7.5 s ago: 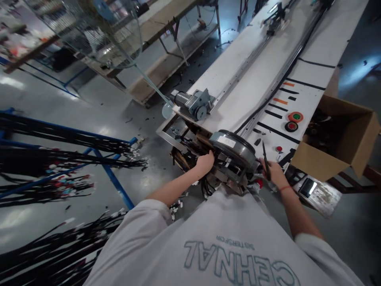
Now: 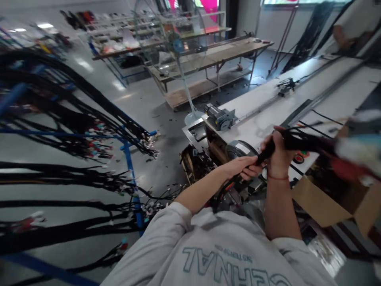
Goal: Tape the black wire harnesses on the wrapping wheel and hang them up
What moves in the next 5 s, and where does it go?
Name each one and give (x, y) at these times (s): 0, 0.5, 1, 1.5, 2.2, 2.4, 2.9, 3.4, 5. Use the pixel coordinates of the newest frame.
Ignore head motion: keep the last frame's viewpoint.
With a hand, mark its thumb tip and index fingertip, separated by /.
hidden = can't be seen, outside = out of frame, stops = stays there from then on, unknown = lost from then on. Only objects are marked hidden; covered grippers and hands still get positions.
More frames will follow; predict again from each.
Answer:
black wire harness: (265, 154) (244, 189) (250, 178) (241, 175) (241, 171) (244, 174) (229, 172) (232, 177) (214, 173)
left hand: (265, 158)/(261, 167) (248, 190)/(242, 203) (225, 184)/(226, 197) (227, 182)/(232, 206) (224, 182)/(236, 195) (225, 181)/(228, 192) (220, 175)/(218, 187) (208, 175)/(212, 190) (205, 168)/(207, 180)
right hand: (274, 132)/(271, 131) (267, 162)/(257, 172) (289, 149)/(291, 156) (277, 144)/(287, 145) (272, 143)/(278, 146) (283, 146)/(287, 151) (230, 170)/(229, 171) (269, 163)/(263, 159) (233, 154)/(228, 158)

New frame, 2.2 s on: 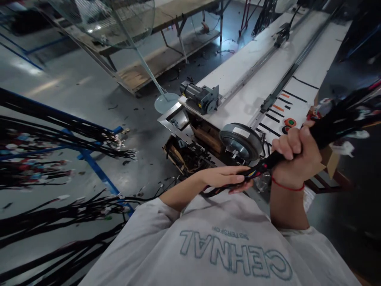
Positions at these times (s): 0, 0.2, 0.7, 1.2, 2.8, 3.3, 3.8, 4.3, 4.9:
black wire harness: (262, 167) (258, 164) (239, 166) (242, 168) (213, 163) (227, 156) (226, 152) stops
left hand: (247, 185)/(255, 189) (237, 175)/(239, 184) (232, 172)/(228, 181) (217, 174)/(221, 185) (202, 161)/(207, 171) (221, 153)/(222, 159) (221, 151)/(222, 157) (227, 157)/(226, 163) (224, 150)/(223, 157)
right hand: (304, 130)/(306, 132) (303, 128)/(305, 133) (242, 164)/(238, 164) (279, 146)/(269, 143) (229, 139)/(226, 145) (231, 150)/(230, 149) (231, 155)/(231, 155) (227, 141)/(228, 141) (231, 155)/(232, 151)

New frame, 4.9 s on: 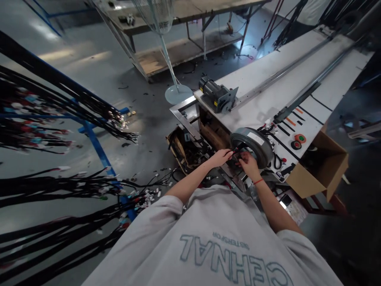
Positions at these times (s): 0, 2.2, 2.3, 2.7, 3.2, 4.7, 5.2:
black wire harness: (237, 153) hidden hidden hidden (251, 135) (234, 161) (241, 160)
gray metal sliding bar: (296, 101) (277, 123) (274, 125) (264, 131) (282, 118) stops
right hand: (239, 159)/(240, 154) (279, 108)/(282, 113) (278, 109)/(280, 115) (270, 115)/(273, 121) (294, 138)/(291, 136) (264, 158)/(265, 146) (284, 158)/(286, 169)

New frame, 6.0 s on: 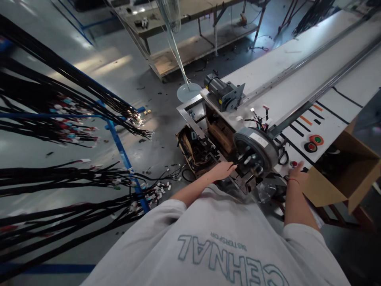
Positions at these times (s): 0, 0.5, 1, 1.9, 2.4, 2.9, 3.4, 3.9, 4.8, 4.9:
black wire harness: (242, 161) (238, 166) (242, 162) (241, 160) (233, 162) (233, 163) (238, 160) (232, 165) (238, 161) (239, 163)
left hand: (236, 164)/(232, 170) (228, 169)/(225, 177) (235, 162)/(234, 171) (248, 177)/(245, 181) (223, 169)/(223, 176) (227, 168)/(225, 174) (234, 163)/(232, 171) (227, 184)/(223, 184) (233, 166)/(232, 171) (236, 163)/(233, 171)

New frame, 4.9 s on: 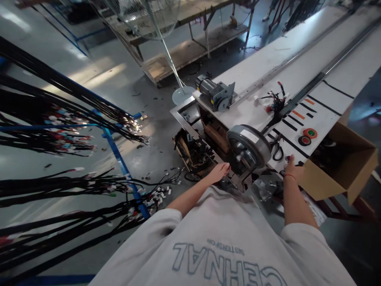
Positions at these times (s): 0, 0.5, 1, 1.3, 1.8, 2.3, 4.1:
black wire harness: (233, 160) (233, 156) (230, 163) (232, 160) (246, 152) (256, 135) (274, 120)
left hand: (230, 161)/(228, 170) (230, 158)/(228, 169) (208, 183)/(206, 186) (216, 180)/(215, 185) (226, 170)/(223, 178) (215, 184)/(210, 185) (242, 153)/(241, 156)
right hand: (291, 156)/(298, 167) (291, 156)/(297, 167) (290, 157)/(296, 166) (290, 157)/(296, 167) (293, 157)/(296, 168) (291, 157)/(296, 167) (241, 119)/(241, 126)

